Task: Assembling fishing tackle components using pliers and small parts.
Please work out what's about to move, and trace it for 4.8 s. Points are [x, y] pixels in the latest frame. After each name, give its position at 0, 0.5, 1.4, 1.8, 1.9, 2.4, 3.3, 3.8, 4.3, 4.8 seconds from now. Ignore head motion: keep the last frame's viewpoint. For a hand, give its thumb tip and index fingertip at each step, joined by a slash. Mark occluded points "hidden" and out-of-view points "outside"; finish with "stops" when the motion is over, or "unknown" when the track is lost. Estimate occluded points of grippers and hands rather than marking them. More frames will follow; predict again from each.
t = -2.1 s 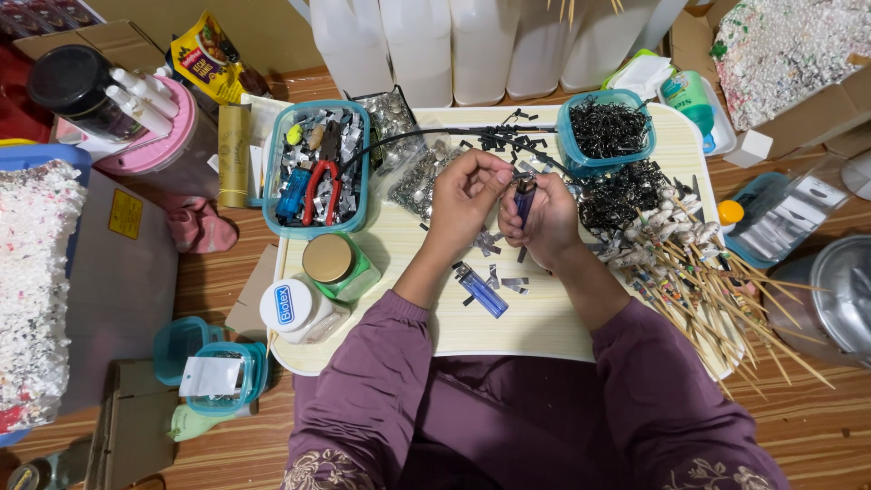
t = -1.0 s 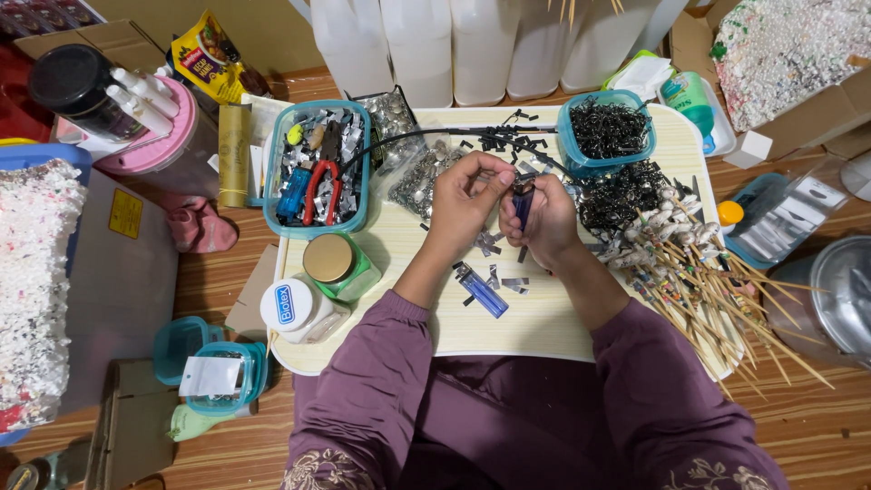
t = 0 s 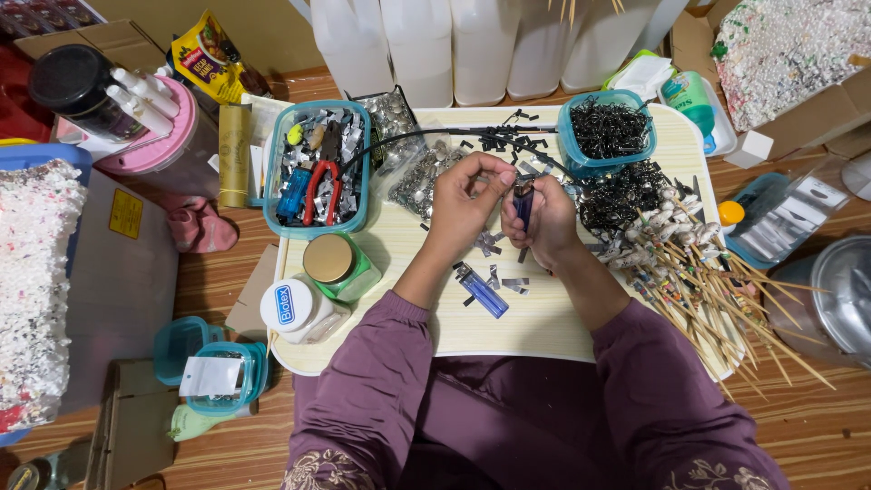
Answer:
dark blue lighter: [523, 204] [523, 204] [527, 202] [526, 202] [526, 202] [514, 197] [499, 218] stops
orange-handled pliers: hidden hidden hidden hidden hidden [572, 236] [530, 213] [543, 192] [537, 212] [529, 210]
small metal tackle piece: [519, 173] [518, 173] [517, 172] [517, 172] [517, 172] [488, 156] [499, 164] [496, 155] [483, 150] [492, 152]
left hand: [515, 174]/[517, 167] [516, 174]/[516, 168] [509, 171]/[510, 167] [509, 170]/[509, 166] [509, 171]/[509, 167] [481, 154]/[481, 152] [495, 160]/[495, 159] [487, 156]/[489, 154] [471, 149]/[474, 149] [483, 153]/[484, 152]
right hand: [532, 178]/[510, 212] [532, 181]/[510, 213] [537, 176]/[514, 210] [536, 177]/[513, 211] [537, 177]/[514, 212] [500, 192]/[501, 204] [520, 232]/[548, 230] [542, 203]/[561, 210] [528, 236]/[545, 258] [516, 224]/[525, 248]

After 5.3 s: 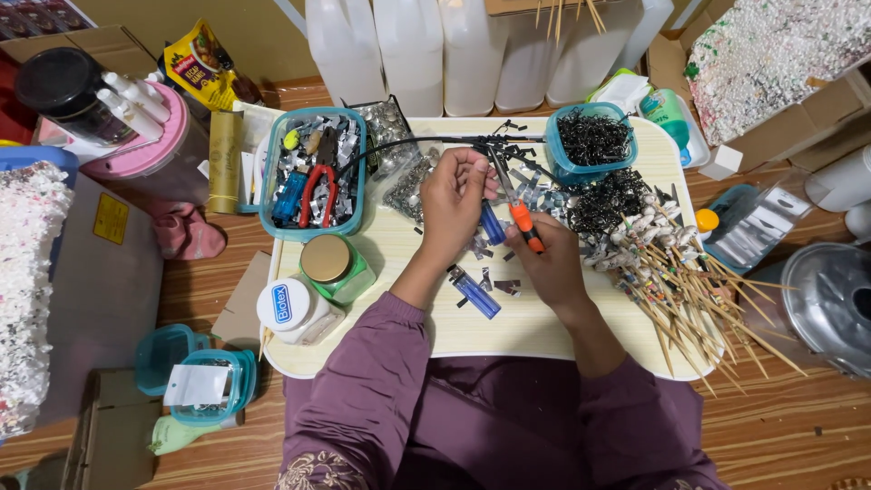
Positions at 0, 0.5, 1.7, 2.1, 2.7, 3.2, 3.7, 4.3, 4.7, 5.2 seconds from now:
orange-handled pliers: [520, 214] [520, 213] [518, 217] [517, 217] [522, 217] [525, 211] [509, 213] [528, 230] stops
small metal tackle piece: [489, 161] [490, 161] [491, 163] [491, 162] [494, 162] [495, 164] [507, 169] [530, 180] [573, 167] hidden
left hand: [479, 161]/[480, 160] [479, 164]/[480, 164] [483, 166]/[483, 166] [484, 166]/[486, 165] [484, 167]/[486, 166] [485, 166]/[485, 166] [502, 173]/[501, 169] [526, 182]/[528, 180] [568, 174]/[572, 164] [456, 203]/[460, 195]
right hand: [505, 226]/[509, 249] [505, 228]/[506, 241] [507, 233]/[510, 246] [505, 234]/[506, 248] [510, 233]/[516, 250] [519, 235]/[534, 240] [508, 231]/[524, 233] [586, 161]/[583, 162] [616, 138]/[611, 141] [522, 181]/[520, 174]

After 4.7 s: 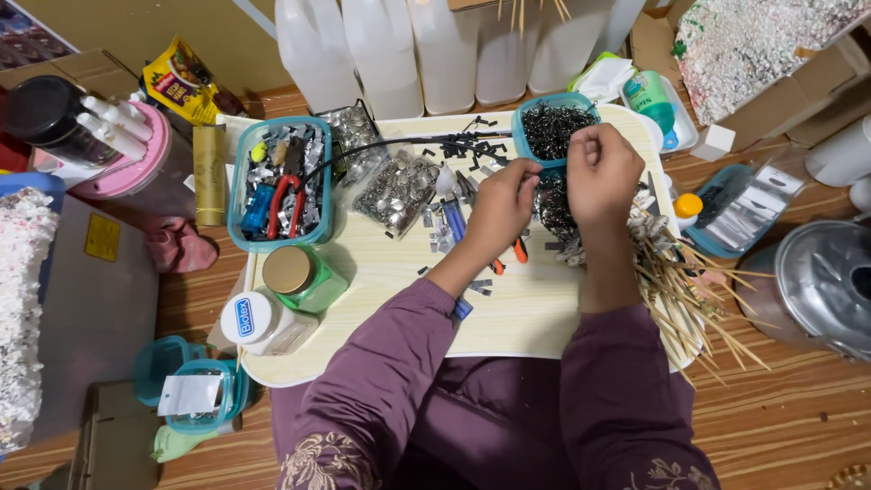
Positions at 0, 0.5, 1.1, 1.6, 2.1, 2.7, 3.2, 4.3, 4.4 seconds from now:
left hand: [536, 179]/[540, 169] [426, 215]/[430, 207] [440, 227]/[440, 225] [451, 241]/[443, 234] [451, 239]/[441, 225] [439, 219]/[437, 217] [427, 212]/[431, 209] [438, 210]/[439, 208] [445, 212]/[444, 209]
right hand: [581, 139]/[576, 143] [491, 188]/[488, 182] [472, 219]/[468, 214] [463, 229]/[461, 218] [459, 233]/[462, 218] [475, 226]/[477, 222] [452, 257]/[445, 236] [480, 202]/[473, 192] [483, 200]/[475, 186]

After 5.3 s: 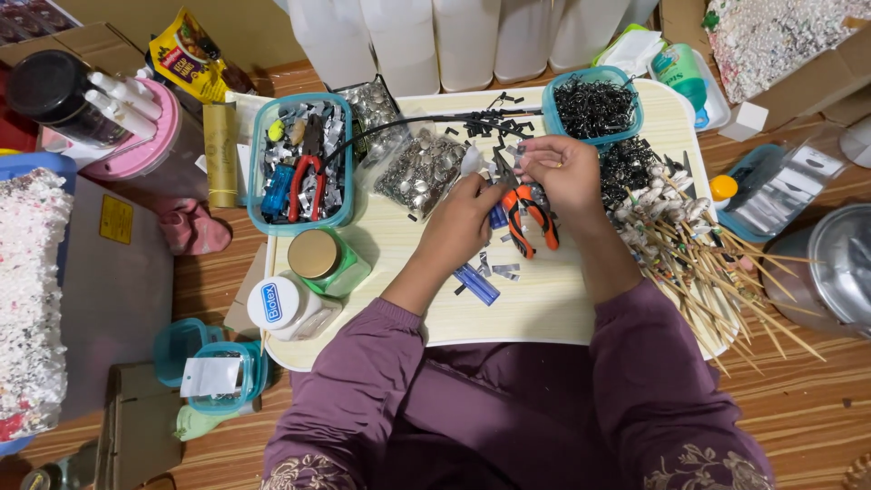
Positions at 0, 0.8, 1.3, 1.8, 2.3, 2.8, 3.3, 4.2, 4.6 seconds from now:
left hand: [489, 209]/[508, 193] [499, 210]/[519, 195] [511, 209]/[520, 206] [511, 202]/[524, 197] [527, 210]/[524, 202] [517, 205]/[521, 197] [522, 200]/[527, 190] [519, 148]/[518, 145] [513, 141]/[509, 139]
right hand: [526, 166]/[521, 144] [539, 151]/[533, 144] [545, 139]/[540, 134] [541, 145]/[539, 142] [547, 132]/[545, 129] [553, 126]/[552, 121] [550, 128]/[549, 123] [529, 142]/[528, 132] [525, 144]/[524, 132]

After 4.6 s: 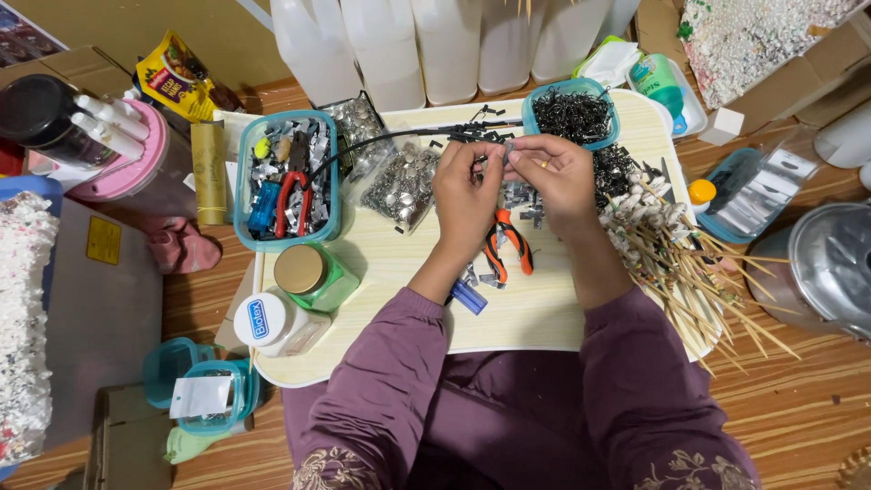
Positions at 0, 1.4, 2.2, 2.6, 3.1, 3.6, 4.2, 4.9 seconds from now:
left hand: [500, 152]/[495, 150] [510, 168]/[508, 145] [507, 165]/[509, 145] [499, 160]/[497, 153] [495, 164]/[495, 161] [500, 159]/[499, 157] [497, 159]/[493, 156] [504, 155]/[499, 141]

